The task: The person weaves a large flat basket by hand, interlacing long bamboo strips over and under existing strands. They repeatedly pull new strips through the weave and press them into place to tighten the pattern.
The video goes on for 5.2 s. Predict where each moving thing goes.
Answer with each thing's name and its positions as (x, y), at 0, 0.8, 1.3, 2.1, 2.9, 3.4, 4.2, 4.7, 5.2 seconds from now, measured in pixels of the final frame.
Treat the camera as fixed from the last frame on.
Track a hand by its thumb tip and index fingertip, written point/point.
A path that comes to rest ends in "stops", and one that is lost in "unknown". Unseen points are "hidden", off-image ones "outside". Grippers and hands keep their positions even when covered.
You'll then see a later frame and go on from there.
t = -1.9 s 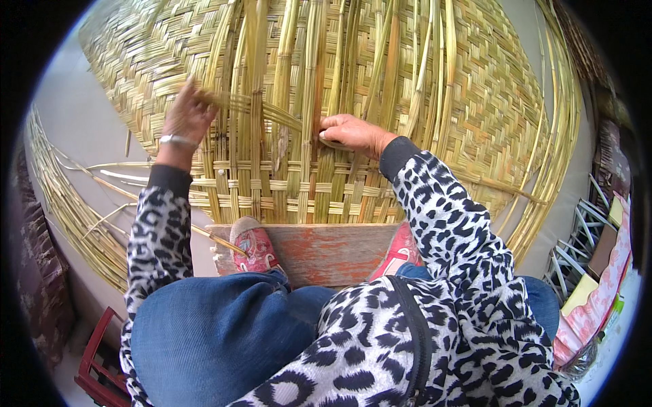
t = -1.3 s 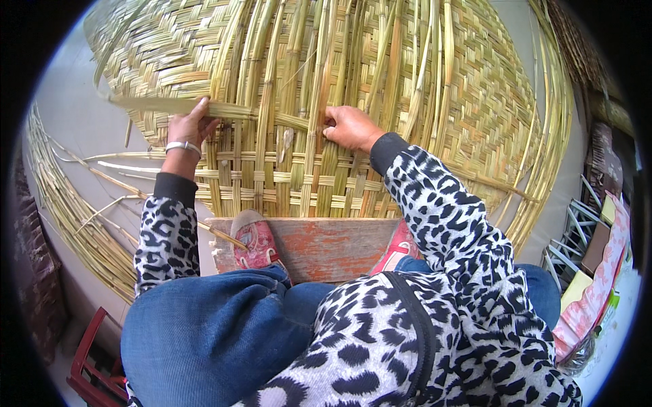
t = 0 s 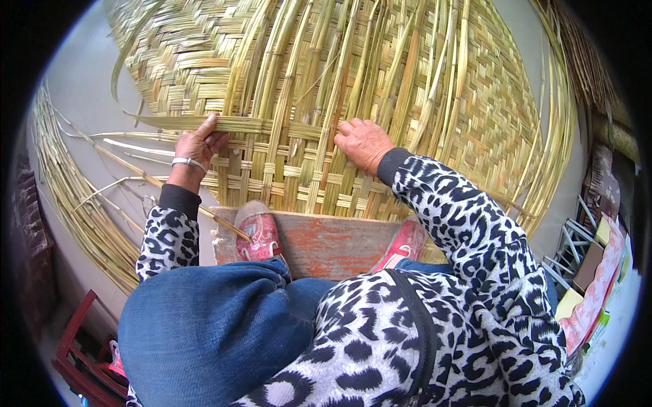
long flat bamboo strip: (301, 130) (236, 133) (228, 121) (255, 111) (251, 111) (245, 114) (259, 120) (300, 128) (286, 130)
left hand: (213, 117)/(215, 117) (64, 190)/(68, 187) outside (258, 69)/(250, 76) (242, 96)/(226, 78) (202, 111)/(198, 100) (150, 132)/(147, 119) (36, 185)/(37, 169) unknown
right hand: (348, 145)/(347, 143) (250, 133)/(251, 128) (248, 129)/(254, 124) (259, 113)/(268, 116) (256, 124)/(259, 120) (256, 118)/(257, 109) (282, 138)/(271, 122) (271, 142)/(266, 126) (312, 114)/(300, 104)

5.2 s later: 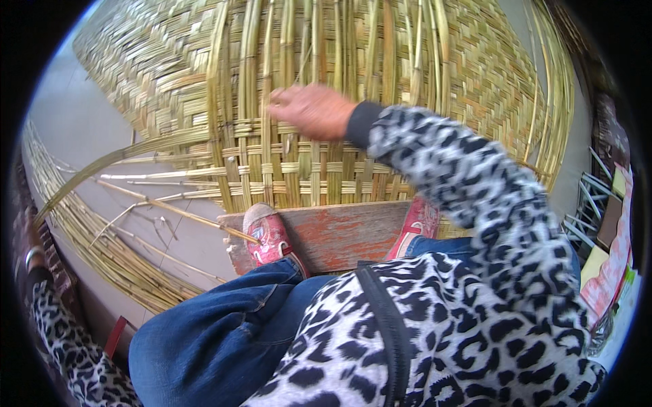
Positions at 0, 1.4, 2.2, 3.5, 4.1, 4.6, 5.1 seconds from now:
long flat bamboo strip: (280, 127) (321, 124) (322, 124) (311, 122) (326, 124) stops
left hand: (34, 231)/(34, 203) (191, 142)/(184, 141) (190, 140)/(183, 138) (224, 139)/(227, 118) (325, 158)/(338, 125) stops
right hand: (293, 114)/(280, 106) (470, 150)/(473, 144) (463, 134)/(468, 141) (465, 137)/(471, 143) (464, 133)/(472, 136) (465, 136)/(471, 139) (463, 139)/(470, 141)

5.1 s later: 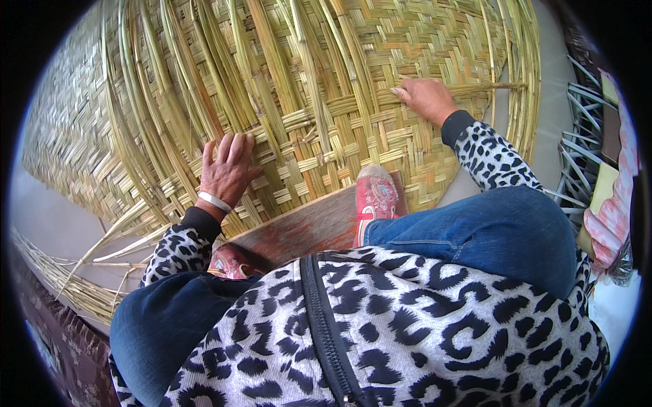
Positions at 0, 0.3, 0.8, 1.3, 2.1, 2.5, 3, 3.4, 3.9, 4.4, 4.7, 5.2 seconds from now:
long flat bamboo strip: (260, 132) (259, 133) (335, 103) stops
long flat bamboo strip: hidden hidden hidden hidden hidden hidden (531, 98) (583, 104) (569, 40) hidden outside (441, 9)
left hand: (257, 171)/(251, 136) (258, 170)/(251, 135) (237, 176)/(240, 149) (295, 77)/(280, 69) (286, 80)/(273, 77) (251, 89)/(243, 87) (253, 111)/(249, 112) (276, 101)/(271, 103) (404, 2)/(387, 11) unknown
right hand: (396, 93)/(407, 90) (366, 110)/(353, 94) (339, 149)/(324, 137) (321, 126)/(324, 121) (327, 117)/(325, 113) (485, 155)/(494, 154) (511, 179)/(510, 180) (579, 201)/(578, 203) (557, 45)/(554, 44) outside outside outside

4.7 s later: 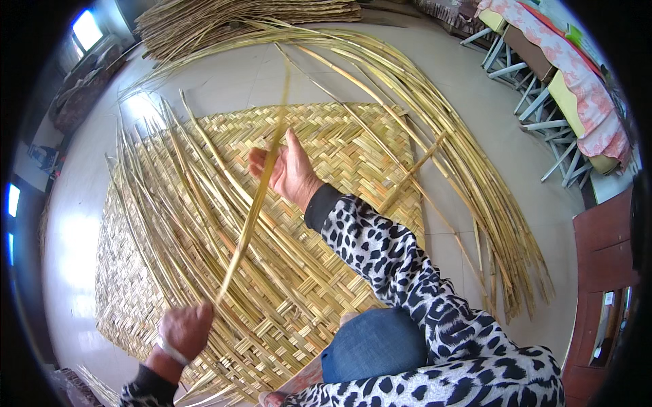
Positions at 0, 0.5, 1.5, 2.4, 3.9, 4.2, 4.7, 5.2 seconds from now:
long flat bamboo strip: (267, 173) (300, 193) (324, 236) (272, 271) (287, 220) (308, 230) (305, 236) (305, 241)
left hand: (206, 310)/(202, 310) outside (177, 401)/(175, 400) (186, 306)/(184, 301) (255, 272)/(253, 279) (248, 271)/(250, 276) (222, 264)/(237, 260) (217, 259)/(229, 254)
right hand: (290, 129)/(262, 145) (324, 117)/(324, 126) (484, 87)/(477, 88) (299, 265)/(305, 262) (289, 227)/(290, 218) (293, 222)/(294, 226) (279, 224)/(277, 238) (273, 232)/(274, 243)

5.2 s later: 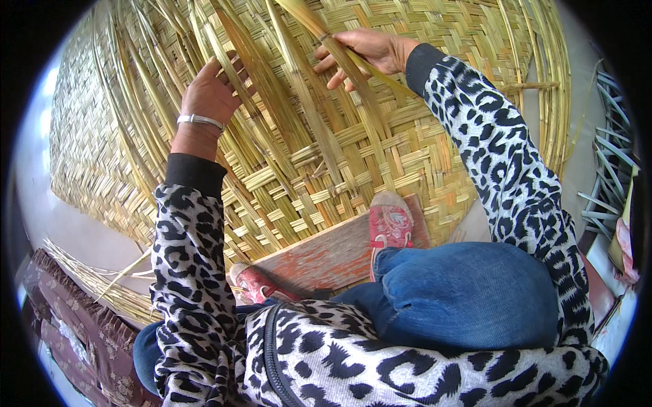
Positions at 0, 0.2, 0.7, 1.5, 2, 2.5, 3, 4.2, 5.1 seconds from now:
long flat bamboo strip: (373, 70) (372, 74) (373, 83) (370, 96) (375, 101) (333, 77) (331, 70) (318, 120) (310, 119)
left hand: (213, 58)/(236, 53) (208, 56)/(234, 48) (235, 51)/(274, 48) (279, 63)/(284, 64) (279, 56)/(282, 50) (250, 29)/(261, 29) (140, 88)/(148, 88) (240, 157)/(239, 166) (254, 143)/(246, 147)
right hand: (330, 38)/(318, 54) (330, 40)/(320, 58) (319, 50)/(310, 66) (315, 58)/(306, 76) (326, 57)/(309, 74) (328, 83)/(320, 93) (346, 71)/(344, 73) (392, 90)/(388, 95) (388, 86)/(394, 85)

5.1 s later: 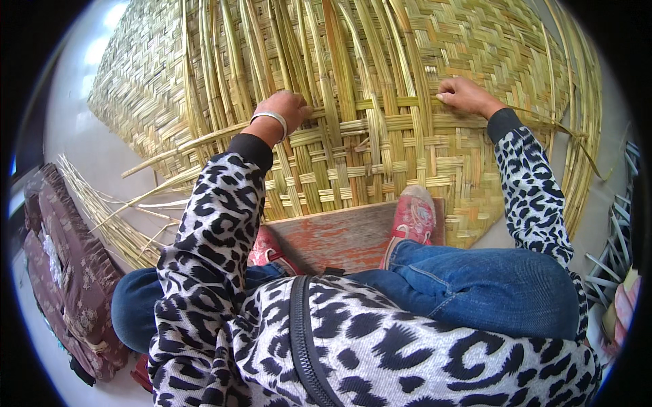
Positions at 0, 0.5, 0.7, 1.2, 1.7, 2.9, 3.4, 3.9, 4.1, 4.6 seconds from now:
long flat bamboo strip: (365, 104) (364, 104) (363, 105) (362, 102) (364, 102) (404, 112) (395, 111) (392, 122) (385, 117) (396, 115)
left hand: (309, 108)/(299, 111) (306, 116)/(295, 115) (305, 115)/(289, 117) (256, 100)/(252, 101) (297, 113)/(280, 114) (314, 126)/(305, 124) (351, 135)/(352, 106) (358, 141)/(358, 112) (366, 135)/(357, 115) (378, 123)/(371, 121)
right hand: (439, 96)/(444, 98) (437, 96)/(443, 97) (436, 96)/(441, 96) (436, 98)/(441, 96) (438, 97)/(447, 97) (438, 110)/(439, 107) (408, 105)/(429, 92) (404, 104)/(417, 72) (370, 95)/(372, 70) (366, 94)/(370, 91)

